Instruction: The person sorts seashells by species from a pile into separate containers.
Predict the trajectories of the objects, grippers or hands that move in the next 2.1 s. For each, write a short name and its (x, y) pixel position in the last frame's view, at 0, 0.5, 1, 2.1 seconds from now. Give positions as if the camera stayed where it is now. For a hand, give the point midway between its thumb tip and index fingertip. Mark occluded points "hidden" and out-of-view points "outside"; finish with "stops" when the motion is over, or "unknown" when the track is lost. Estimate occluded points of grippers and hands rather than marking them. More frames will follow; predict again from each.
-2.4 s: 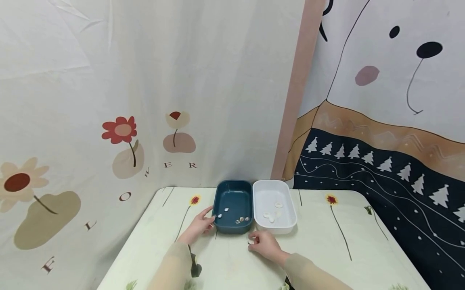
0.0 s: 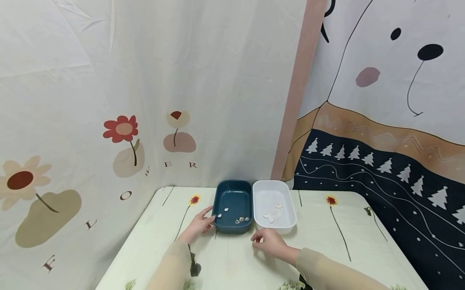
small brownish seashell: (254, 241) (251, 234) (243, 216) (240, 206)
right hand: (246, 244) (243, 235) (236, 216) (233, 205)

